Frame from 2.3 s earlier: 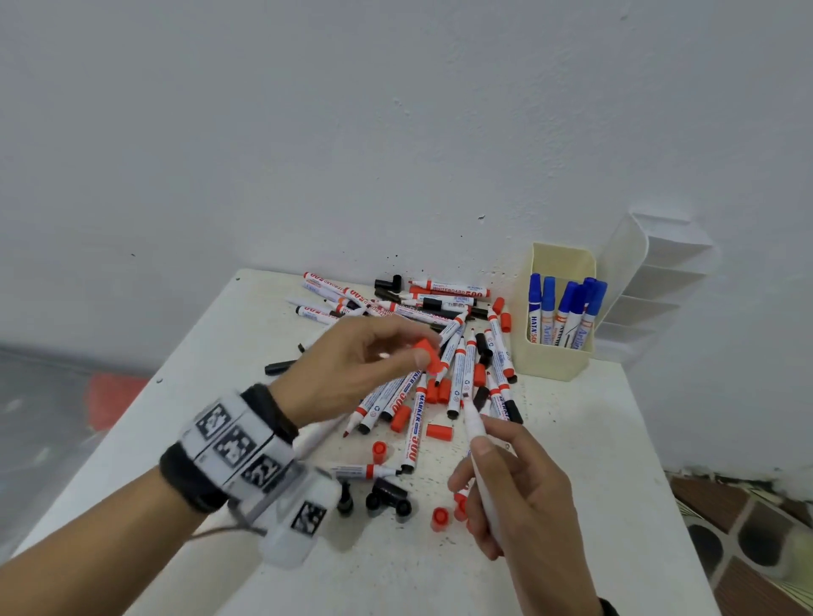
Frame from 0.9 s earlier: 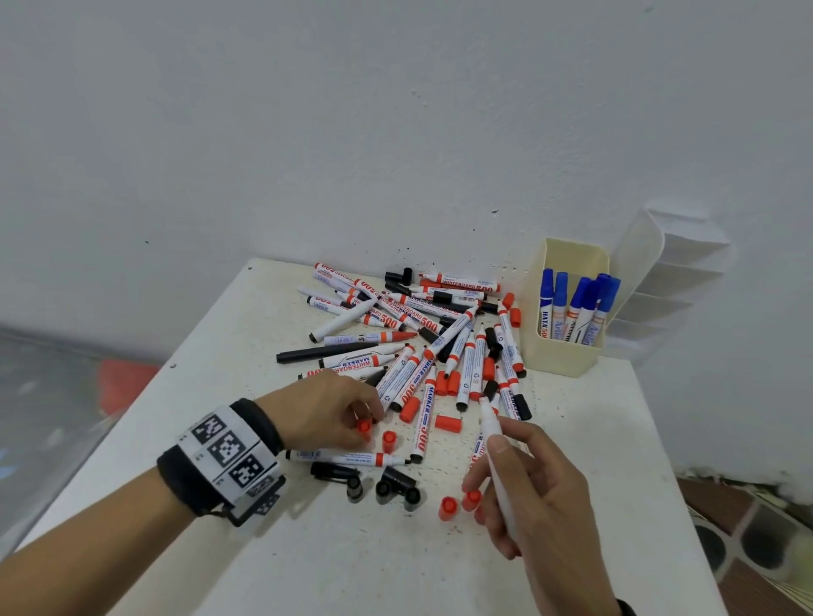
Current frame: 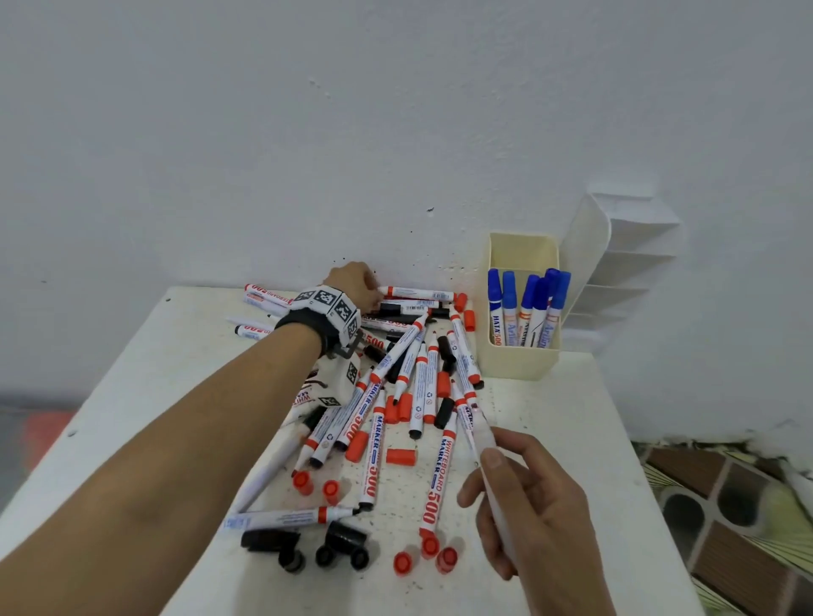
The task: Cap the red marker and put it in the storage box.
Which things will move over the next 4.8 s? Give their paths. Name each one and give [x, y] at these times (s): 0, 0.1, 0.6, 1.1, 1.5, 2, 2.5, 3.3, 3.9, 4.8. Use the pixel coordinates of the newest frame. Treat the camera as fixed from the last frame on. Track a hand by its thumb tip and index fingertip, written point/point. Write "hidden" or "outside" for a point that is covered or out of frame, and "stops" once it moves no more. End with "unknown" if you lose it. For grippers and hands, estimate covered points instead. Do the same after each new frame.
plain white marker with red tip: [493, 480] [493, 480] [500, 487] [498, 487] [496, 487] [495, 489] [498, 487] [403, 509] [414, 512] [514, 525]
red marker cap: hidden hidden hidden hidden hidden hidden [410, 280] [380, 424] [364, 428] outside
red whiteboard marker: [419, 293] [419, 293] [419, 293] [424, 289] [433, 298] [440, 299] stops
left hand: [379, 294]/[374, 288] [385, 293]/[375, 287] [388, 286]/[372, 298] [381, 292]/[373, 296] [401, 294]/[393, 296] [407, 294]/[404, 289] [412, 285]/[410, 275] [373, 398]/[388, 381] [353, 406]/[364, 386] [426, 491]/[405, 471]
right hand: [486, 451]/[470, 435] [488, 454]/[470, 436] [493, 458]/[476, 441] [491, 459]/[476, 443] [489, 459]/[474, 443] [485, 461]/[473, 445] [489, 458]/[474, 442] [395, 469]/[371, 460] [412, 486]/[388, 477] [508, 485]/[485, 459]

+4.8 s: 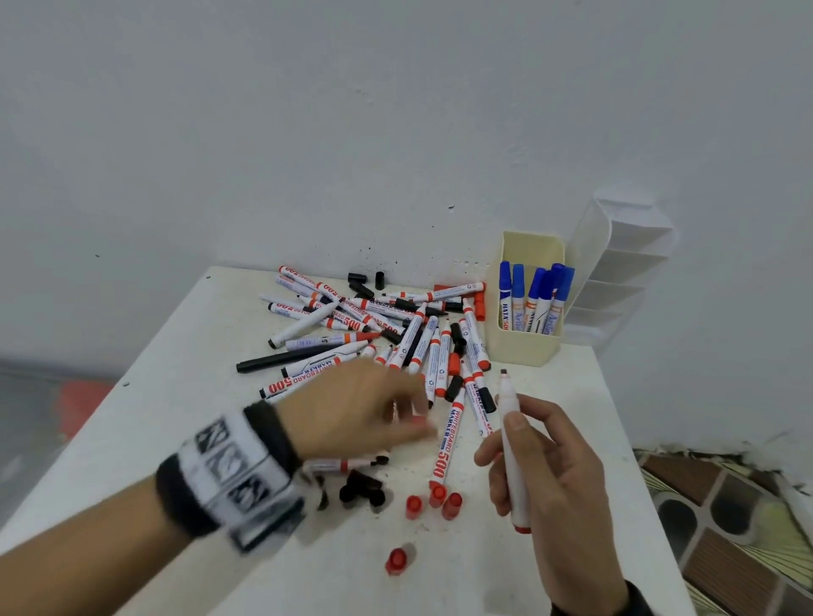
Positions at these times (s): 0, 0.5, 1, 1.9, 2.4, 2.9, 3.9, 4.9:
plain white marker with red tip: [514, 452] [548, 437] [553, 433] [463, 418] [440, 437] [497, 415] [602, 294] [581, 309]
long red marker cap: hidden hidden hidden [404, 352] [420, 374] [509, 353] [630, 288] [608, 311]
left hand: [441, 430]/[423, 419] [443, 288]/[455, 288] [451, 287]/[451, 285] [422, 356]/[421, 326] [421, 357]/[419, 353] [353, 356]/[361, 335] [193, 431]/[254, 395] [186, 438]/[213, 419]
right hand: [511, 419]/[493, 403] [546, 410]/[523, 399] [548, 408]/[528, 401] [460, 398]/[450, 373] [437, 411]/[414, 411] [502, 384]/[496, 376] [626, 289]/[634, 280] [403, 372]/[399, 371]

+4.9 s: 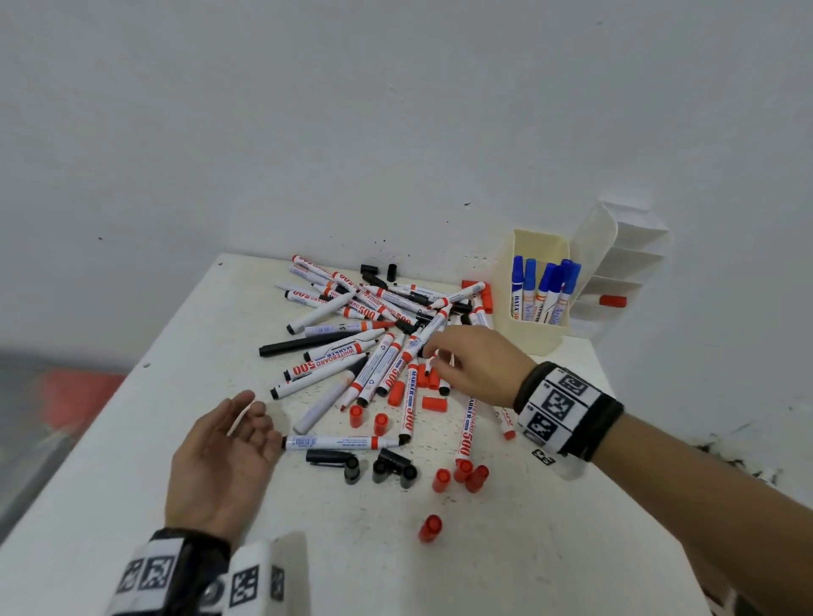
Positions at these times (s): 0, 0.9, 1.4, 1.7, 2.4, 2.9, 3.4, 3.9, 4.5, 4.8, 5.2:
red marker cap: [356, 415] [356, 415] [356, 415] [356, 415] [376, 350] [407, 371] [408, 376] [617, 205] [543, 251] [566, 257] [566, 257]
red whiteboard marker: [366, 371] [383, 337] [397, 311] [461, 335] [469, 444] [444, 461] [443, 443] [575, 246] [540, 282] [551, 281] [575, 279]
left hand: [234, 409]/[253, 395] [236, 406]/[254, 394] [238, 406]/[254, 394] [342, 391]/[336, 385] [370, 345]/[372, 333] [394, 361]/[398, 348] [393, 368]/[395, 363] [269, 406]/[283, 391] [241, 404]/[274, 387] [251, 407]/[274, 391] [257, 408]/[278, 392]
right hand: [430, 355]/[423, 354] [371, 358]/[361, 359] [385, 318]/[389, 313] [462, 339]/[456, 334] [465, 417]/[438, 419] [434, 435]/[408, 455] [422, 418]/[405, 432] [592, 227]/[626, 190] [547, 253]/[543, 245] [520, 282]/[521, 287] [498, 410]/[506, 398]

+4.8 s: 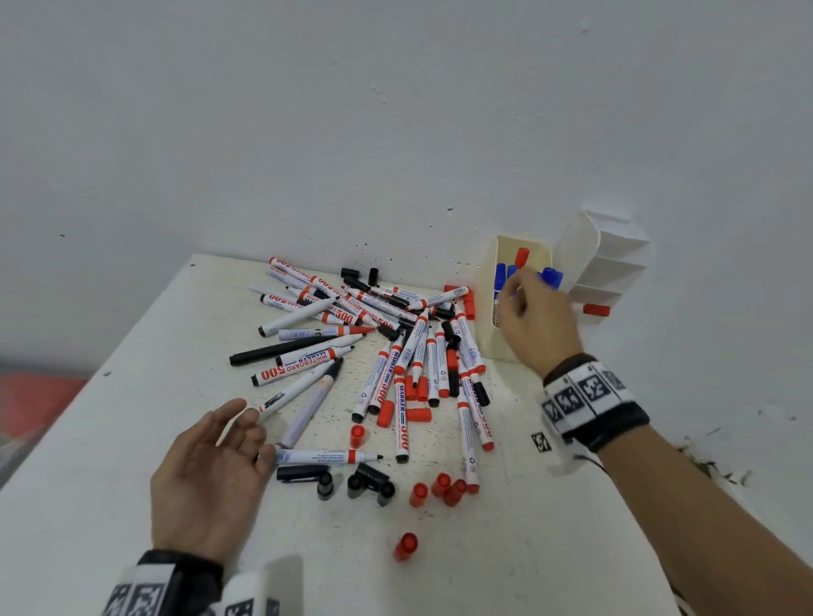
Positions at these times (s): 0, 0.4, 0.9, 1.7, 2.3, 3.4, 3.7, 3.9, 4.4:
red whiteboard marker: [532, 293] [555, 295] [555, 295] [555, 295] hidden hidden hidden hidden hidden
red whiteboard marker: [478, 414] [489, 418] [477, 445] [442, 471] [473, 455] [548, 281] hidden hidden hidden
red marker cap: [357, 436] [357, 436] [358, 437] [404, 377] [449, 367] [553, 262] stops
red whiteboard marker: [467, 445] [467, 445] [467, 445] [467, 445] [467, 445] [467, 445] [467, 445] [487, 450] [546, 461]
left hand: [216, 422]/[243, 404] [222, 423]/[247, 405] [370, 432]/[366, 417] [397, 364]/[399, 355] [382, 360]/[396, 354] [233, 418]/[253, 409] [236, 417]/[258, 410] [262, 408]/[287, 401] [460, 471]/[464, 456]
right hand: [501, 290]/[502, 295] [478, 420]/[486, 408] [487, 444]/[475, 433] [429, 472]/[412, 428] [452, 416]/[438, 411] [542, 251]/[543, 239] [475, 374]/[491, 377] [465, 436]/[482, 427] [534, 439]/[538, 427]

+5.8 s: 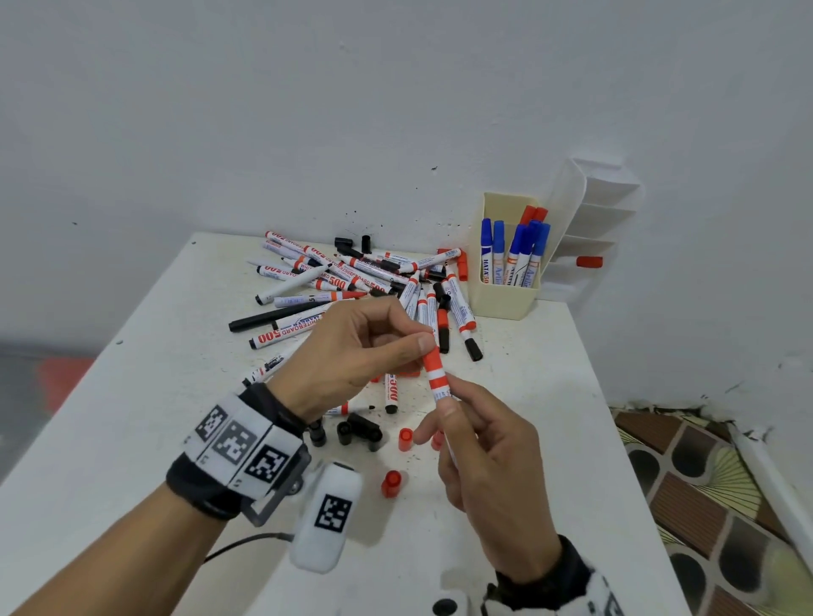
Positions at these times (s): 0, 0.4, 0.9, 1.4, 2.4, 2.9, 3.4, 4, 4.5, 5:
red whiteboard marker: [446, 409] [483, 384] [531, 194] [518, 233] hidden hidden hidden hidden hidden hidden
red marker cap: [432, 359] [488, 307] [563, 161] [525, 213] [516, 216] stops
red whiteboard marker: [400, 301] [400, 301] [400, 301] [400, 301] [426, 284] [488, 375] [460, 386] [427, 385] [425, 394] [522, 216]
red marker cap: [374, 368] [374, 368] [374, 368] [374, 368] [374, 368] [374, 368] [373, 362] [404, 316] [410, 343] [572, 161]
left hand: [427, 342]/[424, 343] [368, 317]/[374, 305] [243, 383]/[270, 370] [240, 377]/[265, 366] [283, 361]/[294, 356] [386, 381]/[386, 359] [381, 365]/[380, 354] [394, 299]/[394, 307] [401, 328]/[401, 337] [265, 366]/[280, 355]
right hand: [445, 399]/[426, 373] [484, 346]/[482, 319] [545, 175]/[572, 147] [515, 203]/[518, 195] [430, 305]/[427, 285] [489, 362]/[475, 371] [464, 376]/[445, 392] [429, 386]/[408, 378] [420, 383]/[404, 387] [542, 189]/[578, 143]

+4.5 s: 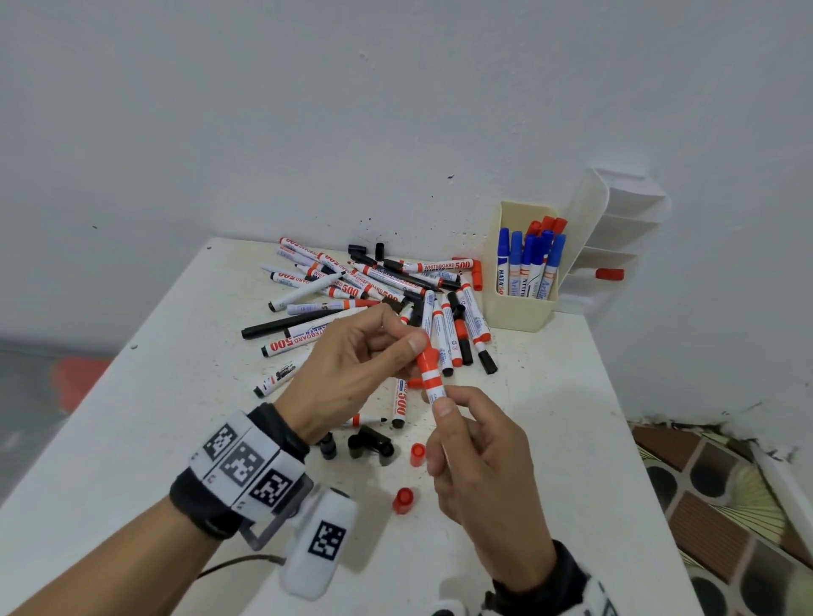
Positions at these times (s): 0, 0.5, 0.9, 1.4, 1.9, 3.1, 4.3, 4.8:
red whiteboard marker: [441, 413] [541, 227] [522, 233] hidden hidden hidden hidden hidden
red marker cap: [427, 359] [596, 173] [531, 196] [528, 210] [524, 225] stops
red whiteboard marker: hidden [446, 332] [446, 332] [446, 332] [449, 322] [494, 324] [455, 373] [458, 361]
red marker cap: [420, 381] [420, 381] [420, 381] [420, 381] [420, 381] [420, 381] [444, 310] [439, 294]
left hand: [416, 342]/[416, 352] [277, 377]/[292, 366] [243, 384]/[266, 364] [247, 386]/[272, 368] [246, 387]/[273, 369] [382, 363]/[384, 359] [444, 299]/[443, 297] [420, 314]/[425, 283]
right hand: [435, 400]/[419, 405] [564, 202]/[603, 154] [525, 206]/[533, 184] [491, 231]/[489, 230] [454, 330]/[426, 321] [491, 317]/[485, 326] [456, 382]/[445, 354] [453, 340]/[443, 337]

